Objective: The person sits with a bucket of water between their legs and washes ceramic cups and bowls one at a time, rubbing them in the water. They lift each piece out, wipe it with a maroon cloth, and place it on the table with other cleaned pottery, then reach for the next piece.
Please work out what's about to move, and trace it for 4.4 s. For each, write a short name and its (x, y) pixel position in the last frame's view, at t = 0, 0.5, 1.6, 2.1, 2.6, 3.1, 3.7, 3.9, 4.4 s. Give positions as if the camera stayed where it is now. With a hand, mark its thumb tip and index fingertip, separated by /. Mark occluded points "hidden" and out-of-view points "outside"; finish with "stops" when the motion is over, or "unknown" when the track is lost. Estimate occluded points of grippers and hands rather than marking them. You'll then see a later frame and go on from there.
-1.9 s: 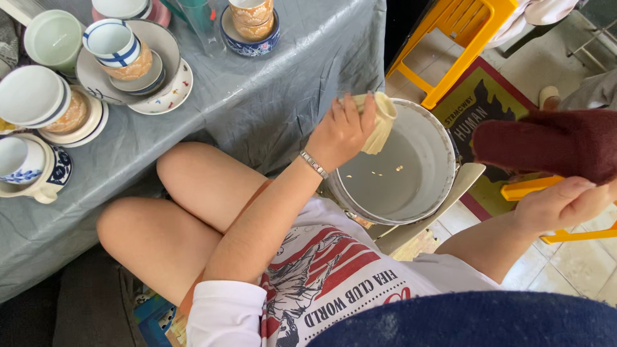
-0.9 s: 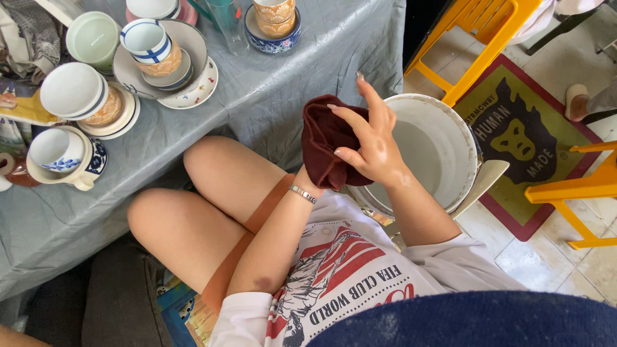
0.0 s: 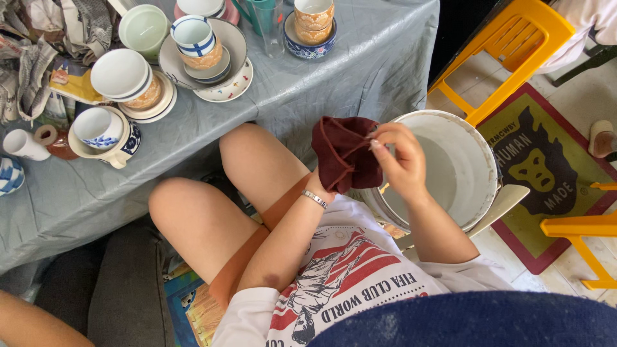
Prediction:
cream fluted bowl with blue rim: hidden hidden (361, 116) (338, 129) (352, 136) (351, 125) (350, 110) (341, 118) (341, 106)
maroon cloth: (345, 152) (353, 141) (347, 140) (407, 137) (414, 135) (346, 147) (332, 139) (325, 148) (327, 141)
left hand: (351, 144)/(361, 133) (346, 134)/(357, 123) (339, 144)/(351, 135) (336, 151)/(341, 146) (343, 151)/(348, 150) (354, 137)/(357, 123) (340, 131)/(339, 116) (336, 137)/(323, 114) (345, 141)/(344, 127)
right hand: (373, 146)/(376, 145) (478, 118)/(471, 124) (373, 145)/(380, 136) (478, 110)/(490, 107) (440, 96)/(456, 96) (348, 140)/(353, 116) (354, 129)/(355, 130) (342, 141)/(336, 144) (353, 118)/(366, 116)

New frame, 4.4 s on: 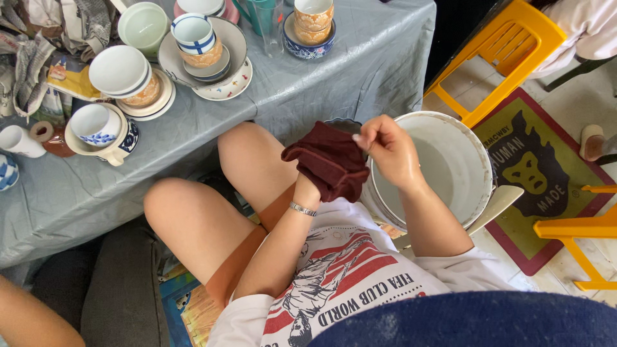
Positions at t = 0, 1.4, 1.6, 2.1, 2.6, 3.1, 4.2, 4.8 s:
cream fluted bowl with blue rim: (345, 126) hidden hidden hidden hidden hidden hidden (339, 201)
maroon cloth: (330, 161) (394, 107) (385, 126) (360, 150) (341, 157) (354, 154) (355, 172) (378, 186)
left hand: (347, 161)/(347, 147) (384, 165)/(390, 156) (361, 124)/(372, 119) (339, 143)/(329, 122) (307, 142)/(304, 141) (316, 152)/(321, 134) (342, 175)/(337, 144) (372, 176)/(372, 153)
right hand: (356, 141)/(370, 141) (407, 122)/(419, 93) (401, 125)/(411, 100) (378, 139)/(364, 137) (363, 146)/(364, 133) (375, 143)/(367, 136) (367, 189)/(347, 146) (387, 168)/(353, 145)

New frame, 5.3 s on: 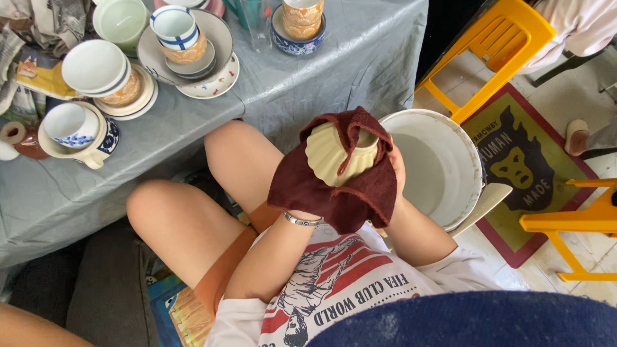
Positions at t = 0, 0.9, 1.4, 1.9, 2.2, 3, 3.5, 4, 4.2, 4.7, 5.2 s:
cream fluted bowl with blue rim: (337, 154) (349, 160) (339, 157) (352, 161) (358, 163) (319, 147) (315, 153) (316, 139) (314, 144) (341, 138) (346, 132)
maroon cloth: (337, 188) (341, 145) (339, 139) (331, 155) (336, 151) (313, 173) (303, 184) (277, 159) (268, 155) (313, 144) (326, 116)
left hand: (335, 162)/(339, 141) (340, 173)/(332, 148) (352, 186)/(348, 166) (344, 186)/(346, 169) (347, 190)/(341, 179) (336, 180)/(327, 149) (282, 157)/(293, 144) (244, 152)/(256, 142) (261, 160)/(269, 145) (326, 180)/(322, 172) (345, 185)/(306, 135)
right hand: (385, 144)/(354, 127) (393, 133)/(366, 113) (374, 138)/(368, 113) (343, 125)/(333, 130) (350, 120)/(334, 120) (352, 139)/(336, 120) (343, 146)/(317, 144) (346, 145)/(323, 131) (344, 152)/(321, 136) (354, 150)/(333, 136) (345, 157)/(345, 149)

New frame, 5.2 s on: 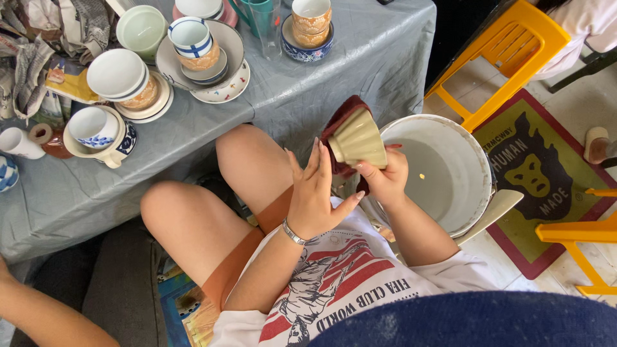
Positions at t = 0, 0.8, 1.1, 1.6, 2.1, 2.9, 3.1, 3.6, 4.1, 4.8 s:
cream fluted bowl with blue rim: (359, 141) (372, 137) (361, 144) (350, 150) (359, 148) (376, 140) (355, 189) (333, 193) (313, 170) outside
maroon cloth: (339, 125) (342, 145) (333, 146) (315, 175) (340, 172) (339, 175) (361, 136) (353, 149) (335, 217) (299, 146)
left hand: (358, 194)/(319, 144) (353, 186)/(343, 159) (335, 185)/(332, 169) (295, 173)/(277, 146) (349, 192)/(326, 158) (284, 182)/(281, 145) (301, 178)/(305, 151) (303, 196)/(316, 190) (272, 160)/(304, 142) (298, 165)/(293, 143)
right hand: (358, 166)/(358, 158) (384, 151)/(366, 137) (377, 151)/(357, 143) (384, 141)/(348, 126) (376, 161)/(363, 154) (403, 147)/(392, 145) (394, 170)/(381, 176) (361, 149)/(362, 162) (349, 180)/(331, 170) (237, 56)/(235, 50)

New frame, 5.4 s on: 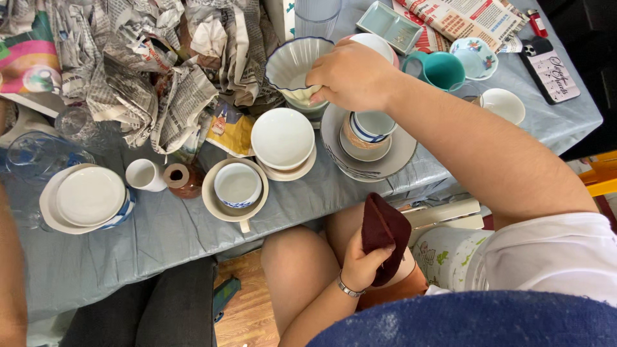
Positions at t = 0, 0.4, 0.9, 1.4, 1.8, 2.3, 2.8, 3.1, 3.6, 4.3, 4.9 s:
cream fluted bowl with blue rim: (297, 69) (298, 72) (303, 81) (303, 81) (303, 81) (303, 81) (303, 81) (303, 81) (303, 81) hidden hidden
maroon cloth: (386, 231) (389, 230) (383, 228) (407, 249) outside (515, 128) stops
small pale blue floral dish: (473, 58) (473, 58) (473, 58) (473, 58) (473, 58) (473, 58) (467, 66) (480, 63) (603, 207) hidden hidden
left hand: (390, 249)/(391, 229) (392, 241)/(394, 224) (387, 239)/(388, 225) (418, 266)/(402, 255) (411, 230)/(409, 216) (376, 216)/(382, 213) (360, 229)/(370, 224) (368, 227)/(382, 216) (375, 231)/(385, 221) (466, 270)/(467, 272) (421, 253)/(406, 237)
right hand: (313, 102)/(319, 89) (322, 108)/(318, 98) (324, 125)/(312, 99) (426, 260)/(407, 230) outside (536, 100)/(534, 97) (459, 83)/(468, 77) (479, 71)/(476, 67) (581, 205)/(587, 196) (429, 250)/(432, 242) (419, 248)/(411, 246)

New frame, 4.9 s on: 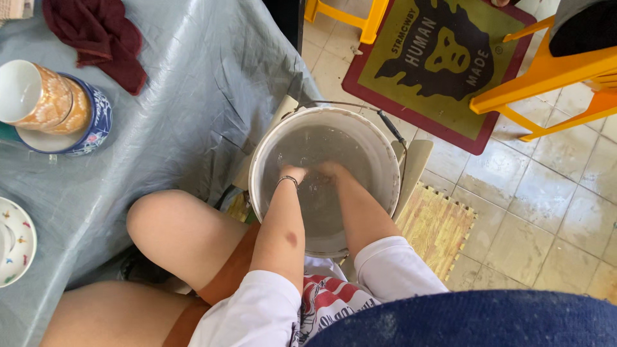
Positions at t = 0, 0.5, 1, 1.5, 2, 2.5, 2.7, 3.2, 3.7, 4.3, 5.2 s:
small pale blue floral dish: hidden (313, 156) (304, 160) (300, 161) (299, 160) (303, 153) (297, 157) (302, 155) (301, 167) (299, 158) (300, 159)
left hand: (307, 160)/(290, 157) (307, 160)/(298, 157) (293, 158)/(292, 152) (288, 163)/(284, 164) (284, 165)/(279, 167) (290, 157)/(285, 161) (288, 156)/(288, 159) (290, 151)/(288, 156) (290, 161)/(290, 166) stops
right hand: (298, 160)/(297, 161) (301, 161)/(307, 159) (302, 166)/(306, 153) (310, 161)/(307, 156) (297, 165)/(295, 165) (296, 151)/(300, 154) (301, 157)/(304, 147) (303, 159)/(309, 144) (302, 164)/(302, 158) (305, 154)/(305, 146) (305, 153)/(304, 148)

